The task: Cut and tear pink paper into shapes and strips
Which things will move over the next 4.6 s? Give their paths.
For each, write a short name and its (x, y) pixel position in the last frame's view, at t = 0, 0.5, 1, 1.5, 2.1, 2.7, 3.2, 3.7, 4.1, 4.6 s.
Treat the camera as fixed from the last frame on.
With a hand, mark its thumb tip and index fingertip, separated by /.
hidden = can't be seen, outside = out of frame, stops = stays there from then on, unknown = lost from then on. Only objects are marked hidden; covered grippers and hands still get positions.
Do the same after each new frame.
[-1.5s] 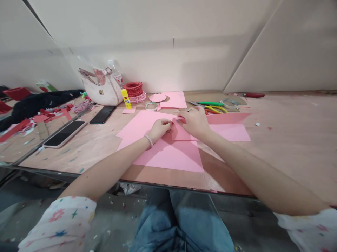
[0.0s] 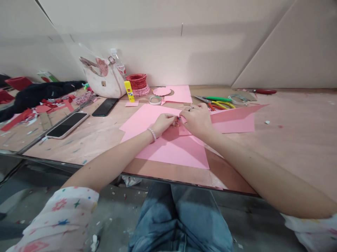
folded pink paper sheet: (217, 122) (214, 118) (210, 111) (209, 110) (200, 121) (204, 119) (203, 120) (200, 119) (203, 114) (208, 115)
left hand: (178, 118)/(180, 122) (176, 132)/(175, 133) (177, 137)/(178, 137) (178, 138)/(181, 130) (179, 137)/(181, 129) (178, 138)/(183, 130) (178, 137)/(182, 131) (177, 135)/(181, 131) (178, 135)/(180, 131) (176, 139)/(176, 134)
right hand: (184, 116)/(182, 118) (183, 121)/(180, 124) (181, 115)/(175, 110) (181, 115)/(184, 117) (179, 118)/(179, 119) (176, 121)/(179, 122) (178, 122)/(178, 123) (177, 116)/(176, 123) (190, 131)/(176, 124) (189, 130)/(177, 125)

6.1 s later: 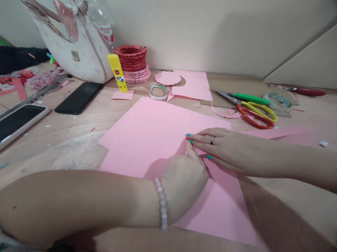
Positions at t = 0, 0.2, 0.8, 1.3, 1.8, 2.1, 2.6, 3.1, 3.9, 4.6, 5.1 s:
folded pink paper sheet: (258, 135) (256, 136) (260, 144) (259, 145) (254, 150) (251, 145) (261, 134) (260, 138) (276, 148) (304, 175) (292, 177)
left hand: (192, 167)/(192, 152) (191, 167)/(193, 151) (212, 211)/(198, 161) (213, 212)/(199, 161) (209, 212)/(199, 161) (209, 212)/(199, 162) (216, 210)/(203, 162) (208, 158)/(197, 149) (196, 139)/(200, 104) (199, 146)/(206, 150) (192, 137)/(200, 141)
right hand: (207, 150)/(188, 146) (205, 154)/(188, 146) (208, 184)/(191, 143) (206, 184)/(189, 143) (206, 131)/(200, 130) (202, 130)/(199, 124) (206, 148)/(201, 132) (210, 158)/(204, 135) (236, 179)/(216, 177) (235, 178)/(211, 158) (224, 175)/(202, 159)

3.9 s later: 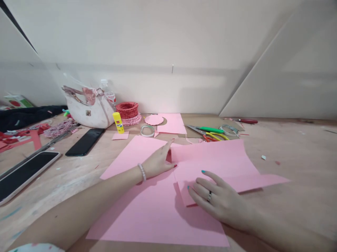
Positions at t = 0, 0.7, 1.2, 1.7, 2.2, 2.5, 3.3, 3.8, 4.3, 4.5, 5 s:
folded pink paper sheet: (219, 165) (237, 180) (233, 183) (234, 186) stops
left hand: (177, 165)/(175, 139) (179, 170)/(185, 173) (174, 163)/(180, 166) (175, 162)/(181, 164) (176, 161)/(181, 162) stops
right hand: (202, 190)/(191, 192) (205, 192)/(187, 178) (198, 191)/(183, 181) (195, 191)/(182, 183) stops

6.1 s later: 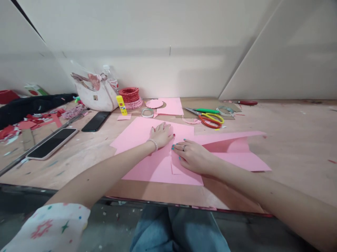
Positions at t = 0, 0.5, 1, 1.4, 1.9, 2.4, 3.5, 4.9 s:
left hand: (173, 134)/(170, 125) (177, 134)/(169, 125) (169, 132)/(169, 125) (169, 132)/(170, 127) (168, 133)/(169, 125) (168, 137)/(169, 128) (171, 152)/(172, 141) (172, 154)/(178, 144)
right hand: (180, 156)/(174, 152) (181, 156)/(174, 153) (180, 155)/(174, 153) (180, 156)/(174, 152) (179, 153)/(175, 154) (178, 150)/(173, 152) (175, 146)/(174, 136) (244, 148)/(240, 138)

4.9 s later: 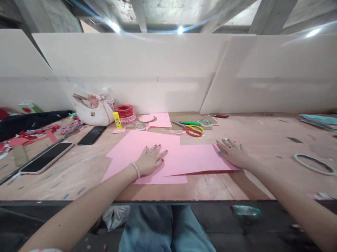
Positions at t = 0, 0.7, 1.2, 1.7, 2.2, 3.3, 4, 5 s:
folded pink paper sheet: (196, 158) (193, 158) (196, 157) (197, 160) (195, 157) (192, 162) (191, 158) (185, 146)
left hand: (163, 160)/(167, 152) (162, 159)/(166, 151) (162, 159)/(167, 152) (162, 159)/(166, 151) (162, 150)/(156, 137) (163, 149)/(158, 154) (158, 149)/(158, 137) (155, 142)/(151, 145)
right hand: (220, 152)/(217, 144) (225, 149)/(218, 143) (226, 149)/(221, 141) (227, 150)/(220, 141) (227, 146)/(223, 138) (227, 153)/(222, 154) (223, 155)/(220, 155) (218, 156)/(211, 152)

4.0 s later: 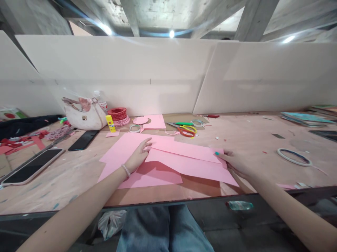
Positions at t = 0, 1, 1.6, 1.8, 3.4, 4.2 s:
folded pink paper sheet: (184, 157) (179, 146) (170, 164) (155, 158) (155, 155) (143, 145)
green utility knife: (182, 124) (182, 124) (182, 124) (182, 124) (166, 134) (160, 135)
left hand: (152, 151)/(152, 139) (149, 143)/(146, 147) (167, 155)/(170, 150) unknown
right hand: (214, 154)/(212, 154) (209, 154)/(203, 151) (188, 182)/(179, 181) (170, 183)/(168, 180) (167, 146)/(171, 144) (162, 141)/(160, 139)

